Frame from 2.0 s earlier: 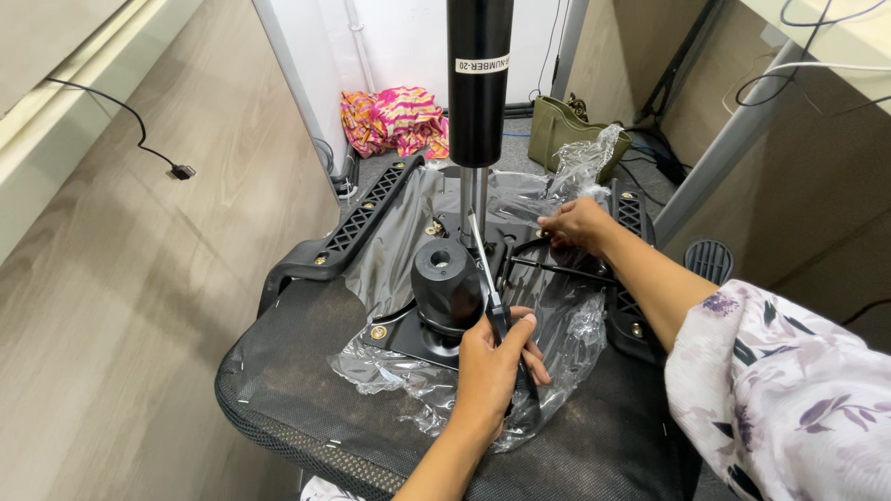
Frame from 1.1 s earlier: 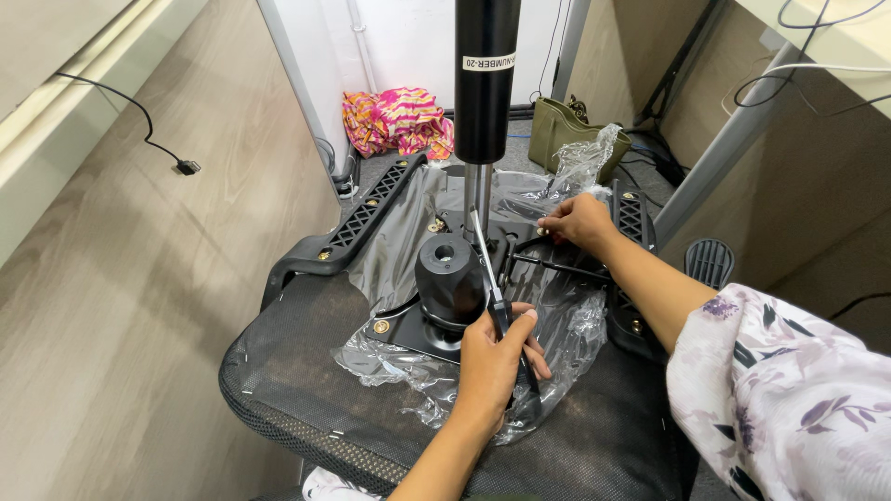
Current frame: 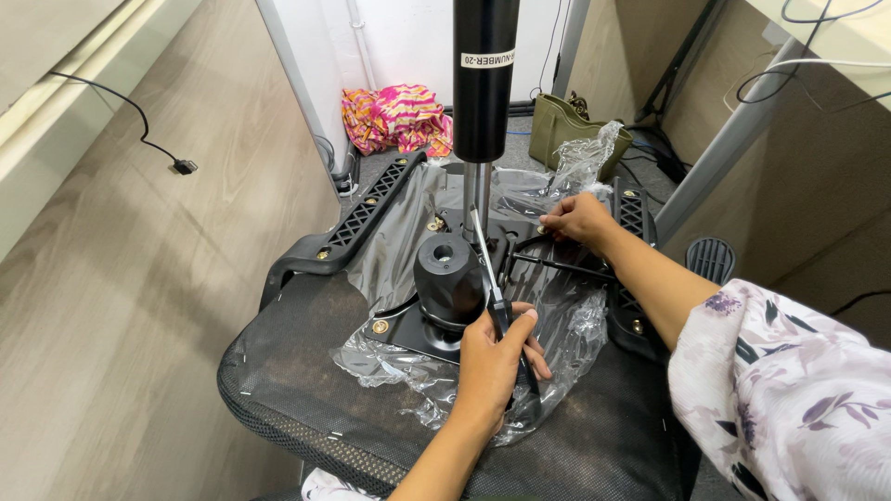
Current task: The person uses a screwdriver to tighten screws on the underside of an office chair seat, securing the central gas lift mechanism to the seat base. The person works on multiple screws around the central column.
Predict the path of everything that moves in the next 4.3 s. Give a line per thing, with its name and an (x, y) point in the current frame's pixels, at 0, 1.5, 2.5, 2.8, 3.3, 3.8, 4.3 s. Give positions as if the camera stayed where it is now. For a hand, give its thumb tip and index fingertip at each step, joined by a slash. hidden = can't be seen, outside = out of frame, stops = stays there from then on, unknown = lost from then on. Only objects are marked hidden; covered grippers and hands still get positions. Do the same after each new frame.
black-handled screwdriver: (500, 313) (500, 314) (584, 221) (645, 158) (606, 157) (594, 159) (585, 156)
left hand: (529, 312)/(533, 311) (514, 299)/(536, 300) (516, 301)/(548, 306) (528, 309)/(549, 313) (530, 312)/(545, 312) stops
right hand: (540, 219)/(547, 227) (545, 332)/(545, 303) (641, 234)/(644, 220) (658, 133)/(689, 102) (607, 125)/(650, 106) (590, 129)/(636, 116) (572, 125)/(620, 102)

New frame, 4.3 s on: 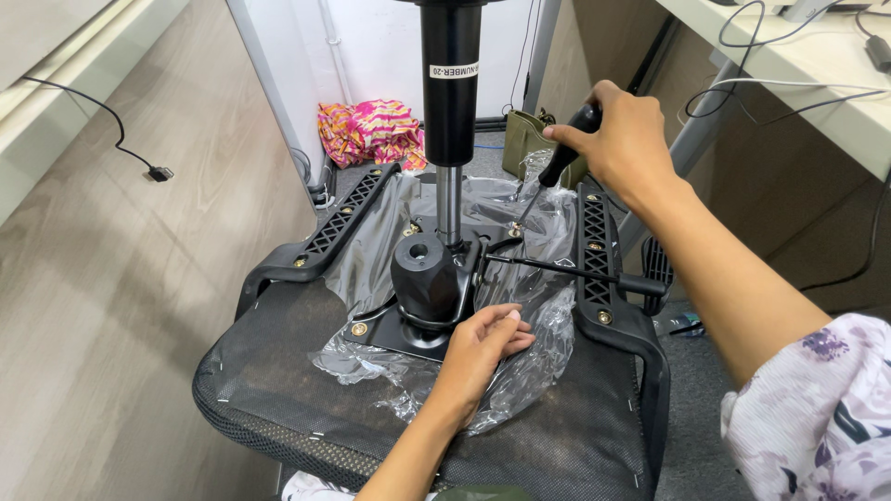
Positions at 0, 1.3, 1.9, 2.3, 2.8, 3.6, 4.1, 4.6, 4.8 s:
black-handled screwdriver: (560, 163) (544, 156) (553, 164) (555, 163) (584, 155) (594, 186) stops
brass screw: (515, 230) (515, 230) (515, 230) (528, 222) (540, 210) (544, 202) (536, 218) (551, 221) (552, 222)
left hand: (514, 311)/(521, 307) (520, 311)/(522, 299) (498, 234)/(495, 230) (501, 222)/(503, 217) (516, 212)/(514, 210) (517, 196)/(517, 201) (513, 209)/(507, 217) (525, 217)/(519, 221) (524, 216)/(519, 221)
right hand: (547, 134)/(590, 113) (541, 117)/(578, 111) (547, 124)/(583, 114) (549, 128)/(581, 117) (595, 110)/(620, 108) (619, 166)/(633, 177) (612, 170)/(632, 179) stops

